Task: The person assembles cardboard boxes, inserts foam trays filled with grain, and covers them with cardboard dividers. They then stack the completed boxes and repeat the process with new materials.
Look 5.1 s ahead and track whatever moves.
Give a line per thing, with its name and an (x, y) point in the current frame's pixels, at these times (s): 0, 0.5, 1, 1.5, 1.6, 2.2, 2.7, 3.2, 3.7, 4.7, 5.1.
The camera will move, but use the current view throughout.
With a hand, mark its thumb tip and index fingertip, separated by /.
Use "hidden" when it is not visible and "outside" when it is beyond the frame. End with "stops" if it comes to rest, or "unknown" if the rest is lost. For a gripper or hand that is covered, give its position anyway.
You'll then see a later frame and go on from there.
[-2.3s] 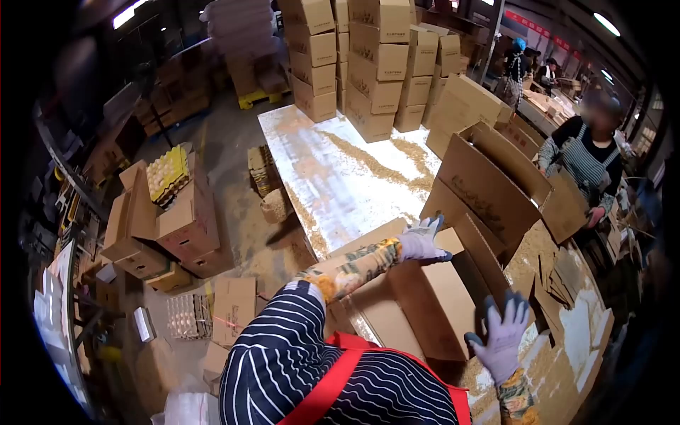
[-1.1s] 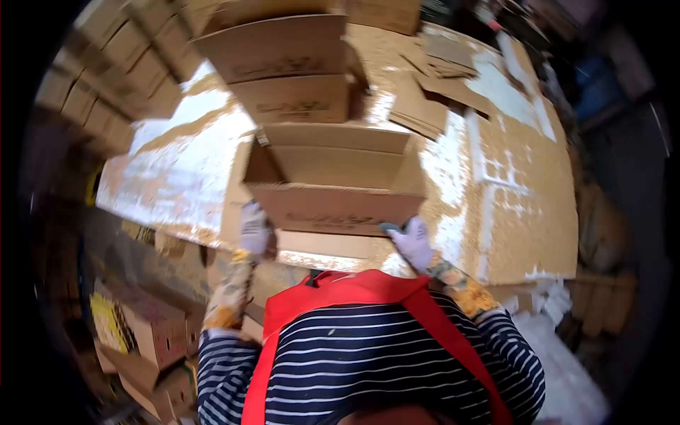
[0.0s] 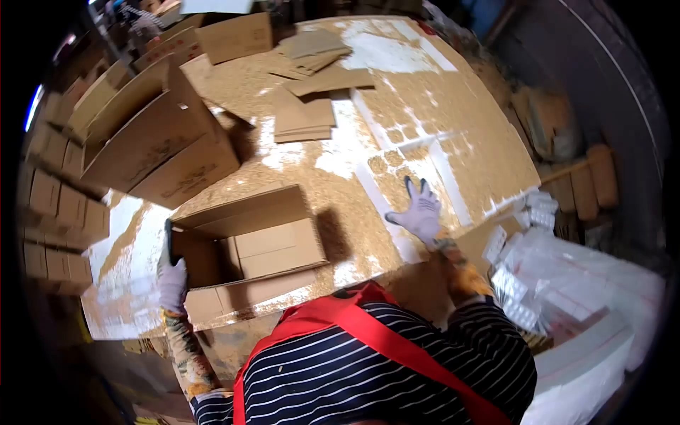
printed cardboard box: (246, 242) (253, 277) (230, 266) (263, 245) (264, 249) (253, 253) (256, 273) (254, 237) (252, 239) (237, 249) (239, 253)
foam tray with grain: (409, 202) (144, 269) (211, 259) (288, 242) (292, 246) (263, 255) hidden hidden hidden hidden hidden
foam tray with grain: (467, 175) (470, 172) (472, 169) (475, 166) (471, 169) (406, 177) (202, 252) (256, 241) stops
cardboard divider sheet: (303, 115) (303, 115) (303, 115) (303, 115) (303, 115) (303, 115) (303, 115) (303, 115) (299, 120) (222, 229) (217, 218)
left hand: (182, 257)/(171, 260) (186, 260)/(179, 246) (182, 257)/(163, 228) (271, 276)/(285, 240) (279, 274)/(296, 242) (190, 239)/(180, 217) (170, 248)/(175, 238) (175, 238)/(170, 228) (169, 237)/(165, 226) (169, 245)/(170, 234) (170, 249)/(170, 240)
right hand: (389, 218)/(410, 176) (211, 273)/(165, 200) (252, 274)/(212, 241) (437, 163)/(450, 153) (448, 178)/(462, 168) (411, 212)/(419, 153) (242, 279)/(193, 232) (263, 264)/(241, 242) (305, 117)/(333, 105) (248, 211)/(231, 208) (252, 215)/(251, 201)

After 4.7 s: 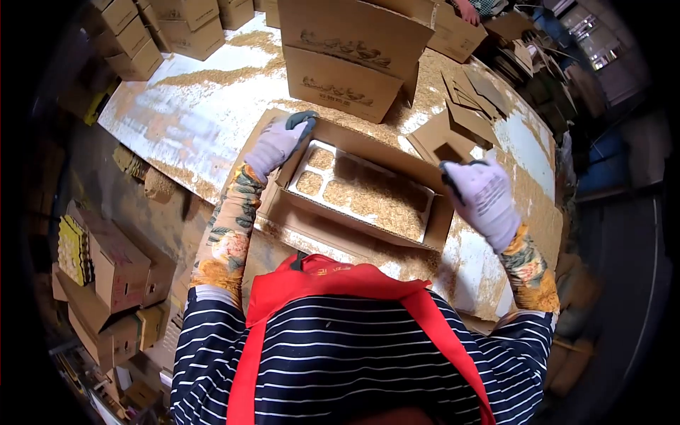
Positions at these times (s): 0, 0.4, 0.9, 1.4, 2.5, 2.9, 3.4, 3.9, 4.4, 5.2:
printed cardboard box: (363, 186) (364, 191) (365, 187) (363, 181) (372, 181) (369, 192) (379, 190) (400, 183) (546, 64) outside
cardboard divider sheet: (393, 165) (383, 151) (379, 151) (369, 187) (369, 143) (356, 188) (389, 186) (389, 186) hidden hidden
left hand: (309, 124)/(312, 116) (310, 127)/(309, 120) (309, 129)/(311, 121) (316, 135)/(310, 123) (322, 140)/(319, 126) (293, 130)/(300, 108) (328, 171)/(317, 150) (307, 175)/(311, 156) outside/(475, 1) outside
right hand: (450, 181)/(447, 168) (431, 181)/(435, 171) (431, 173)/(436, 168) (426, 208)/(421, 189) (416, 173)/(420, 171) (388, 223)/(380, 191) (441, 229)/(459, 175) (409, 242)/(423, 205) (540, 174)/(556, 154) (483, 19)/(478, 15)

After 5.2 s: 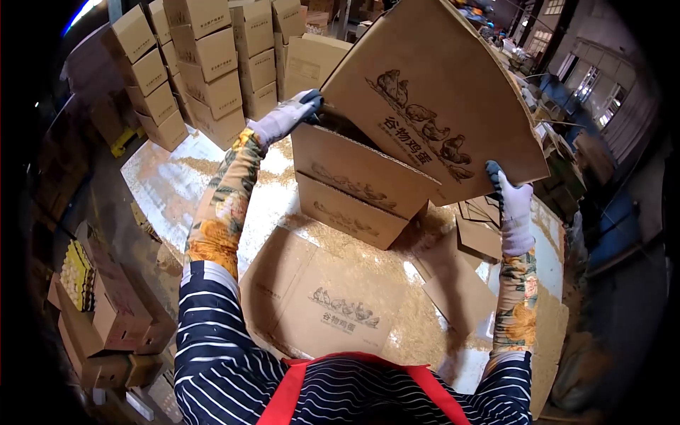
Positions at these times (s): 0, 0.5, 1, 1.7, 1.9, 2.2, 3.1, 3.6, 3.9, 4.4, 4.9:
printed cardboard box: (436, 101) (428, 105) (408, 95) (389, 88) (384, 90) (384, 90) (266, 48) stops
printed cardboard box: (359, 170) (356, 166) (354, 164) (356, 165) (351, 154) (352, 155) (267, 98) stops
printed cardboard box: (348, 216) (348, 216) (348, 216) (348, 216) (348, 216) (356, 205) (274, 145) (279, 142) stops
printed cardboard box: (329, 303) (329, 303) (329, 303) (329, 303) (329, 303) (329, 303) (329, 303) (321, 300) (368, 324) (375, 360) (364, 336)
left hand: (315, 104)/(319, 96) (335, 121)/(322, 118) (298, 99)/(308, 91) (309, 126)/(302, 108) (304, 125)/(292, 107) (306, 136)/(295, 118) (276, 279)/(261, 254) (286, 283)/(267, 259) (329, 323)/(317, 289) (352, 377)/(359, 345) (357, 272)/(343, 251)
right hand: (495, 169)/(491, 161) (490, 160)/(489, 150) (467, 139)/(469, 132) (465, 104)/(468, 97) (452, 108)/(455, 102) (413, 188)/(435, 152) (297, 148)/(322, 134) (339, 319)/(345, 289) (355, 372)/(369, 344) (409, 374)/(415, 363) (419, 364)/(430, 349)

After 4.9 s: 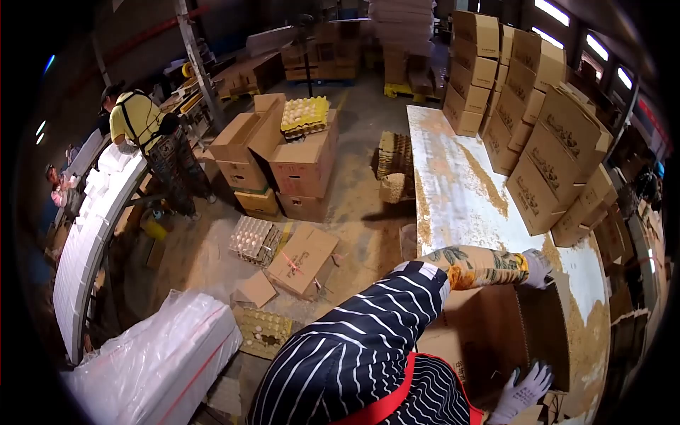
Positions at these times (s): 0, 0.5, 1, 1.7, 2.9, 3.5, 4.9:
printed cardboard box: (494, 335) (472, 328) (489, 324) (520, 336) (492, 363) (477, 363) (505, 388)
foam tray with grain: outside outside outside outside outside (532, 365) (477, 388)
left hand: (538, 291)/(541, 275) (487, 310)/(496, 301) (499, 295)/(517, 240) (493, 292)/(492, 282) (514, 301)/(537, 301) (514, 313)/(533, 303) (483, 390)/(501, 403)
right hand: (515, 371)/(535, 362) (483, 394)/(508, 366) (510, 369)/(532, 352) (521, 396)/(533, 387) outside (536, 406)/(586, 372) outside

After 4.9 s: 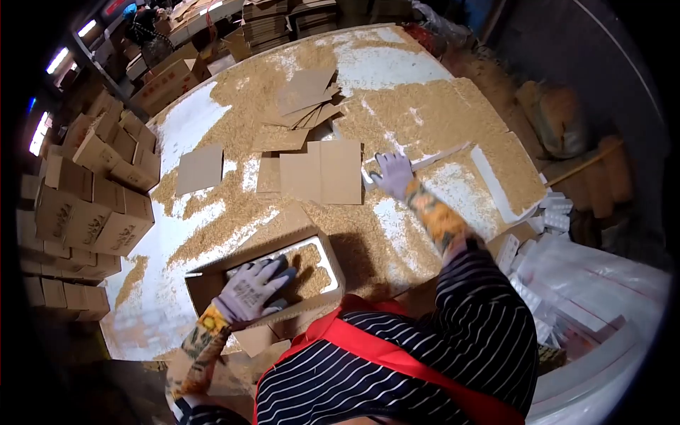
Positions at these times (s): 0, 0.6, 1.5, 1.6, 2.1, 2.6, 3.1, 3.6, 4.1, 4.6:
printed cardboard box: (266, 278) (266, 276) (266, 303) (272, 297) (248, 281) (257, 268) (257, 279) (251, 298) (241, 299) (241, 297)
foam tray with grain: (377, 149) (395, 210) (219, 303) (222, 295) (270, 274) (270, 269) (287, 263) stops
cardboard divider sheet: (340, 172) (340, 172) (337, 175) (337, 175) (336, 176) (350, 177) (225, 236) (235, 262) (252, 283) (237, 260)
left hand: (277, 307)/(286, 272) (288, 281)/(289, 254) (192, 281)/(191, 268) (196, 279)/(190, 264) (244, 283)/(231, 259) (303, 285)/(305, 246) (200, 289)/(180, 274) (207, 312)/(191, 295) stops
right hand: (372, 170)/(381, 156) (389, 220)/(407, 178) (269, 315)/(216, 278) (267, 311)/(220, 274) (335, 172)/(344, 134) (356, 161)/(355, 139) (256, 252)/(243, 237) (243, 282)/(240, 277) (268, 309)/(258, 303) (253, 289)/(246, 284)

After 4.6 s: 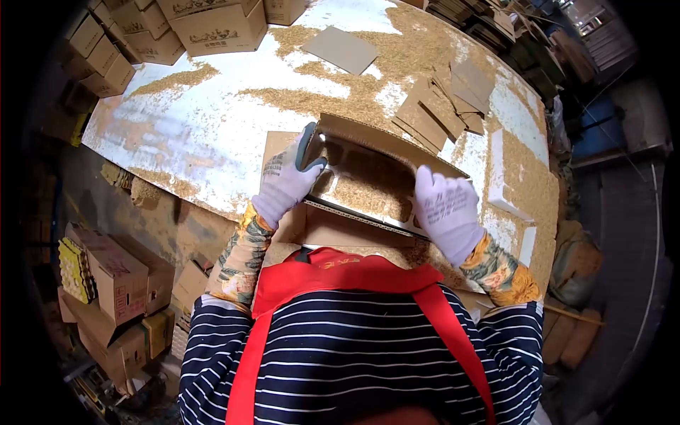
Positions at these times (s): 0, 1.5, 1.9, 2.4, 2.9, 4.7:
printed cardboard box: outside outside outside outside outside (210, 102)
printed cardboard box: (377, 181) (393, 171) (395, 175) (400, 175) (391, 183) hidden
cardboard divider sheet: (370, 147) (401, 138) (404, 141) (399, 177) (395, 188) (209, 87)
left hand: (321, 166)/(309, 127) (346, 133)/(343, 109) (355, 137)/(371, 112) (359, 178)/(371, 166) (363, 194)/(351, 180) (171, 130)/(170, 118)
right hand: (427, 186)/(427, 177) (449, 173)/(453, 168) (446, 179)/(450, 166) (426, 216)/(425, 202) (474, 207)/(482, 174) (253, 86)/(248, 58)

